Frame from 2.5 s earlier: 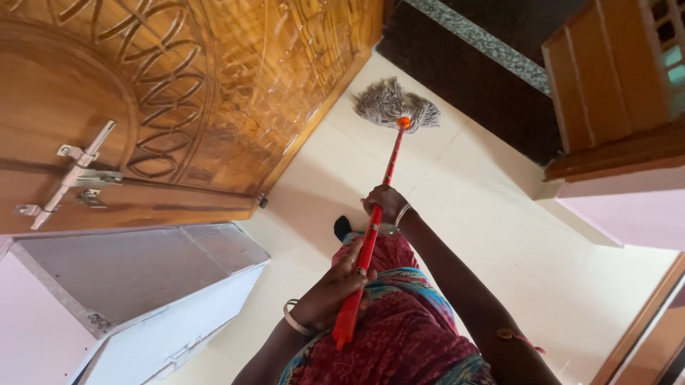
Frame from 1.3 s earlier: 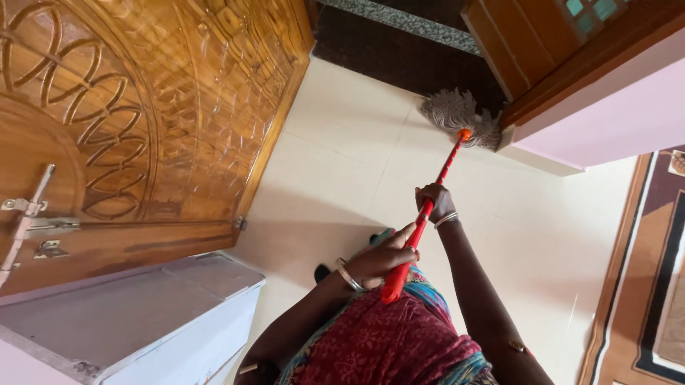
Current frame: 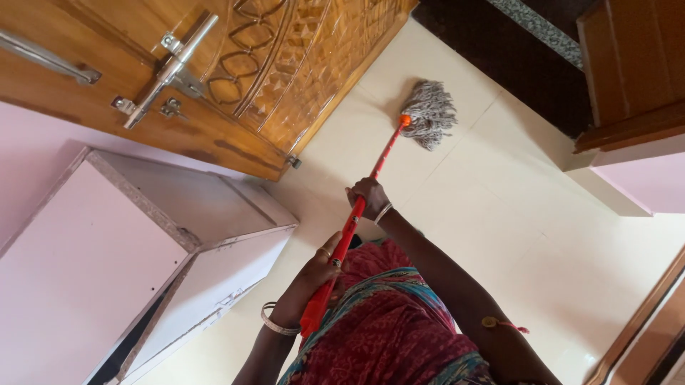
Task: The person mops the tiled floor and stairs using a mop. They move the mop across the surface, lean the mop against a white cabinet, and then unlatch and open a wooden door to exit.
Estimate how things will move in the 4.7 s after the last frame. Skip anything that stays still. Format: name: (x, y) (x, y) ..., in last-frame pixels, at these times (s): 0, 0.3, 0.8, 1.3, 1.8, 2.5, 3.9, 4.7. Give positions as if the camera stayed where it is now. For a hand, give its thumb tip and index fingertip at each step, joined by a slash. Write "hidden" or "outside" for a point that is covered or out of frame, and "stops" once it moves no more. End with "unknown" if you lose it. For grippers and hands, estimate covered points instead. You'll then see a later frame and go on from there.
red-handled string mop: (374, 175) (366, 185) (408, 238) (464, 279) (507, 308) (462, 337) (297, 356) outside
left hand: (335, 277)/(339, 233) (338, 286)/(336, 247) (415, 363)/(397, 301) outside/(453, 341) outside/(482, 358) outside/(423, 384) outside outside
right hand: (347, 191)/(359, 200) (340, 203)/(353, 209) (381, 245)/(395, 254) (429, 278)/(441, 290) (474, 297)/(481, 311) (435, 318)/(441, 335) (293, 349)/(309, 353) outside

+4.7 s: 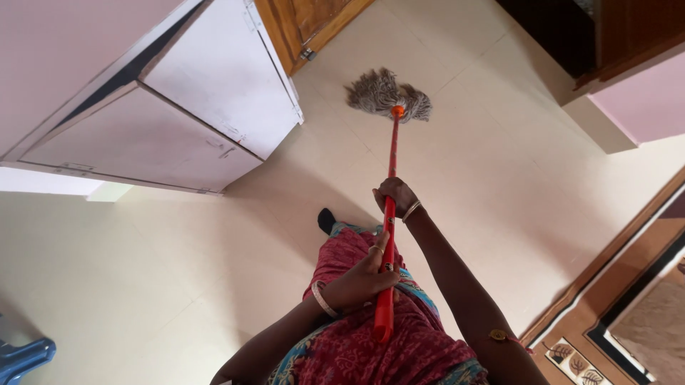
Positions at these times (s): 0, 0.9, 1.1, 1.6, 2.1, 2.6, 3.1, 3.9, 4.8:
red-handled string mop: (392, 175) (461, 232) (441, 241) (356, 251) (284, 249) (217, 303) (196, 290) (189, 199) (181, 151)
left hand: (398, 276)/(382, 228) (425, 314)/(432, 272) (395, 326)/(405, 282) (304, 359)/(318, 311) (246, 373)/(256, 324) outside (141, 357)/(133, 318) (127, 194)/(117, 185) (62, 59)/(60, 58)
right hand: (376, 189)/(387, 199) (434, 230)/(441, 244) (414, 239)/(421, 253) (339, 247)/(348, 261) (277, 254)/(290, 261) (211, 300)/(229, 299) (211, 290)/(219, 289) (193, 211)/(192, 193) (170, 129)/(177, 127)

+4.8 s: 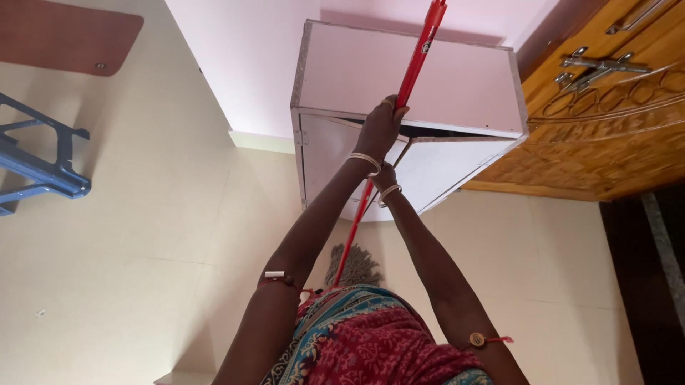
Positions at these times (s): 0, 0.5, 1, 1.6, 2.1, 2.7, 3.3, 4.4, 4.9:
red-handled string mop: (369, 187) (369, 165) (357, 166) (386, 171) (395, 165) (394, 155) stops
left hand: (407, 104)/(399, 98) (395, 81)/(382, 64) (368, 118)/(357, 96) (400, 131)/(395, 117) (409, 140)/(401, 136) (404, 176)/(386, 144) (421, 214)/(402, 171) (524, 243)/(504, 194) (548, 219)/(533, 171)
right hand: (365, 164)/(368, 165) (373, 146)/(371, 149) (384, 168)/(387, 162) (383, 166)/(388, 154) (396, 167)/(406, 156) (398, 185)/(428, 160) (428, 218)/(459, 190) (514, 243)/(545, 215) (526, 222)/(555, 196)

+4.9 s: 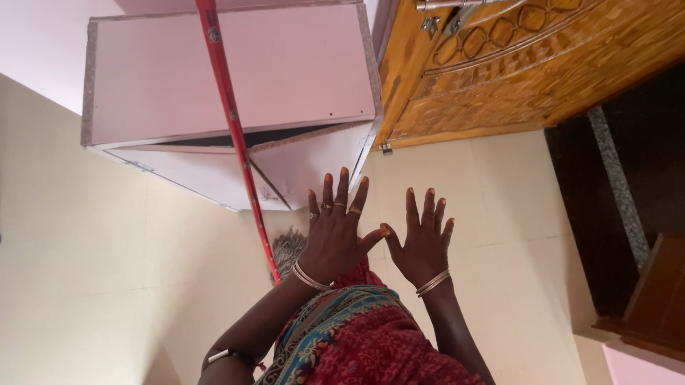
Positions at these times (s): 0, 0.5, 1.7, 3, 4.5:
carved wooden door: (514, 66) (514, 66) outside (536, 3) (679, 192)
left hand: (386, 233)/(364, 179) (409, 153)/(390, 99) outside (491, 44)/outside (621, 335)/(625, 267)
right hand: (382, 229)/(412, 192) (398, 154)/(427, 118) outside (479, 35)/outside (675, 268)/(670, 249)

